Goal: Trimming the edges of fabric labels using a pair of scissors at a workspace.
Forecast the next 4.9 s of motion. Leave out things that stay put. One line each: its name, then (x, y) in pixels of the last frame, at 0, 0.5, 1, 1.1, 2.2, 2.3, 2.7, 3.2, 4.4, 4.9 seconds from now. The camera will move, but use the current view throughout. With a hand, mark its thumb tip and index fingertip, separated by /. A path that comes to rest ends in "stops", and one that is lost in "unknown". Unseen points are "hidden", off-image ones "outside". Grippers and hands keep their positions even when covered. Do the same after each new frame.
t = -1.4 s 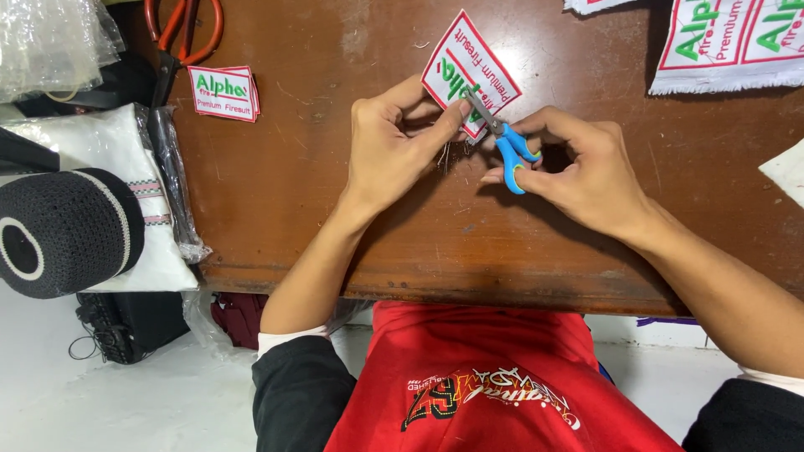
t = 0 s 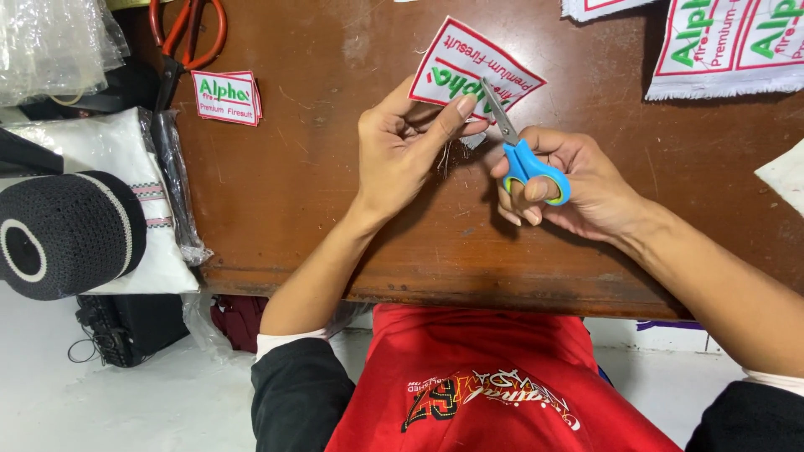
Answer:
white Alpha fabric label with red border: (475, 78) (480, 73) (482, 82) (483, 83) (508, 95) (512, 99) (515, 109) (506, 113) (502, 118) (510, 117)
small blue-handled scissors: (516, 148) (512, 146) (508, 151) (509, 151) (606, 79) (608, 77) (595, 92) (587, 94) (576, 99) (590, 82)
left hand: (467, 108)/(467, 82) (472, 108)/(472, 84) (480, 118)/(476, 92) (479, 120)/(475, 93) (502, 129)/(496, 100) (506, 130)/(485, 85) (506, 114)/(501, 94) (498, 118)/(496, 111) (487, 128)/(495, 114) (478, 121)/(480, 110)
right hand: (526, 195)/(499, 174) (519, 196)/(498, 167) (510, 202)/(494, 172) (507, 202)/(494, 173) (544, 116)/(599, 90) (546, 112)/(599, 88) (542, 122)/(598, 98) (538, 122)/(594, 99) (535, 126)/(584, 100) (537, 115)/(593, 88)

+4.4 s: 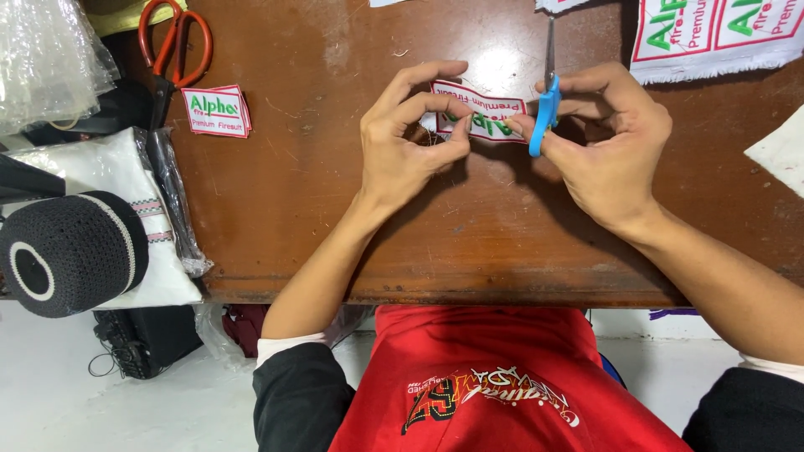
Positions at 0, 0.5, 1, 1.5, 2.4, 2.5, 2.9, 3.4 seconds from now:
white Alpha fabric label with red border: (477, 114) (486, 113) (489, 110) (456, 98) (451, 86) (468, 96) (486, 130) (489, 127)
small blue-handled scissors: (550, 90) (563, 73) (570, 60) (584, 63) (556, 95) (589, 70) (558, 88) (561, 82)
left hand: (464, 125)/(469, 111) (455, 119)/(454, 108) (412, 125)/(423, 77) (449, 113)/(442, 65) (439, 107)/(427, 83) (452, 118)/(440, 81) (479, 136)/(457, 98) (476, 137)/(457, 94)
right hand: (512, 120)/(558, 91) (514, 109)/(566, 78) (524, 100)/(570, 74) (530, 115)/(585, 72) (517, 141)/(554, 102) (527, 119)/(583, 79) (509, 134)/(561, 99) (510, 131)/(557, 100)

